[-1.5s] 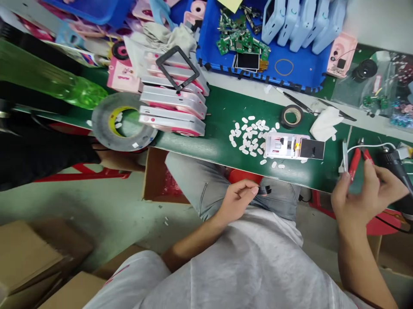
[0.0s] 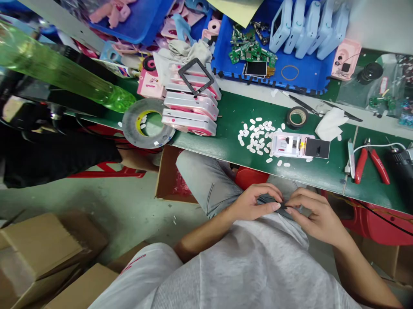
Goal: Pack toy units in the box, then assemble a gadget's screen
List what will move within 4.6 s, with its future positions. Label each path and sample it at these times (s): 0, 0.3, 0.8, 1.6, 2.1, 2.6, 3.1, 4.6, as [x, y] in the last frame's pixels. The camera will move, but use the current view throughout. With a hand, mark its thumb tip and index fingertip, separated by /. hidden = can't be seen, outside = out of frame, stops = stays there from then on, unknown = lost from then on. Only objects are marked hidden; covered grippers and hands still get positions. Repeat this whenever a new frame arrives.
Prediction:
black tape strip: [283, 206] [284, 205] [291, 197] [296, 211] [286, 194] [286, 136] [281, 131] [281, 130]
black tape strip: hidden hidden hidden [265, 229] [265, 226] [259, 177] [261, 158] [266, 160]
left hand: [282, 208]/[282, 205] [283, 214]/[282, 209] [263, 243]/[256, 238] [266, 246]/[293, 207] [271, 244]/[285, 196] [265, 188]/[272, 149] [268, 168]/[272, 138] [271, 168]/[274, 143]
right hand: [287, 206]/[285, 210] [288, 206]/[285, 209] [298, 194]/[300, 202] [301, 205]/[311, 207] [290, 196]/[291, 203] [295, 142]/[292, 142] [291, 131]/[291, 133] [289, 134]/[288, 133]

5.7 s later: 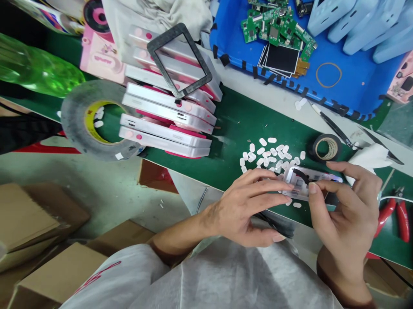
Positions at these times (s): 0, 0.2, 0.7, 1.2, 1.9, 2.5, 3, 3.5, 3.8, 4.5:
black tape strip: [279, 229] [286, 230] [295, 225] [285, 219] [285, 216] [290, 216] [294, 216] hidden hidden hidden
left hand: [287, 247]/[292, 202] [290, 246]/[292, 199] [300, 239]/[300, 189] [292, 228]/[290, 193] [292, 224]/[292, 194] [298, 224]/[298, 190] [299, 226]/[303, 179] [297, 219]/[303, 176] [296, 218]/[299, 178] [294, 213]/[298, 179]
right hand: [310, 185]/[312, 187] [312, 184]/[313, 186] [312, 180]/[315, 183] [313, 179]/[316, 184] [315, 179]/[318, 184] [315, 179]/[317, 183] [313, 176]/[316, 181] [313, 174]/[316, 180] [313, 173]/[315, 180] [319, 171]/[333, 186]

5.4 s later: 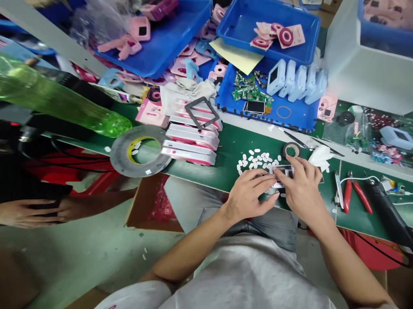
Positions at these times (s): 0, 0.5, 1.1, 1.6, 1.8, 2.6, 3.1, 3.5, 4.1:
white gadget housing with screen: [290, 176] [293, 178] [291, 177] [289, 177] [290, 177] [289, 178] [287, 177] [285, 177] [282, 180]
right hand: [289, 183]/[272, 169] [299, 179]/[285, 169] [295, 166]/[292, 166] [289, 165]/[291, 168] [290, 166]/[292, 169] [288, 167]/[293, 171] [285, 166]/[295, 170] [282, 163]/[292, 169] [273, 165]/[285, 170]

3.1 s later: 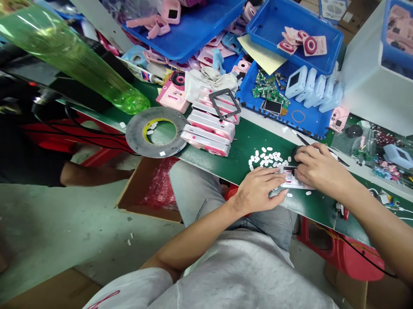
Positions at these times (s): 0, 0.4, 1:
right hand: [296, 167]/[304, 173] [293, 165]/[301, 172] [284, 165]/[295, 171]

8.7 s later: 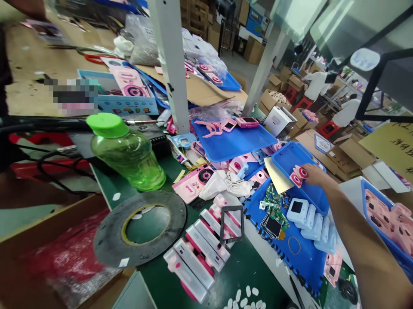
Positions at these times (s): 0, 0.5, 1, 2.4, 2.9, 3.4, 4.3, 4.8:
pink faceplate with ring pattern: [301, 173] [308, 172] [314, 229] outside outside hidden hidden hidden
pink faceplate with ring pattern: [296, 179] [296, 179] [296, 179] [296, 179] [296, 179] [296, 179] [302, 175] [298, 205]
right hand: [306, 179]/[300, 168] [308, 180]/[310, 173] [321, 237]/[322, 216] outside/[41, 186] outside outside [307, 173]/[308, 172] [317, 223]/[312, 213]

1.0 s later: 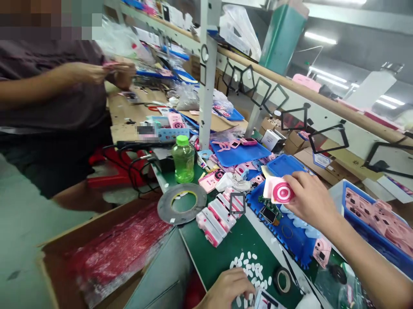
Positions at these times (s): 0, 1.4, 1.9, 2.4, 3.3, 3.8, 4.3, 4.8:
pink faceplate with ring pattern: [280, 191] [138, 161] [114, 158] hidden hidden hidden hidden hidden
pink faceplate with ring pattern: [286, 180] [286, 180] [286, 180] [286, 180] [289, 176] [268, 174] [235, 185] [170, 199]
right hand: [284, 194]/[284, 182] [130, 172]/[148, 169] [109, 175]/[127, 161] [144, 179]/[144, 161] [291, 173]/[293, 173] [272, 175]/[277, 180] [237, 183]/[249, 191] [167, 196]/[193, 202]

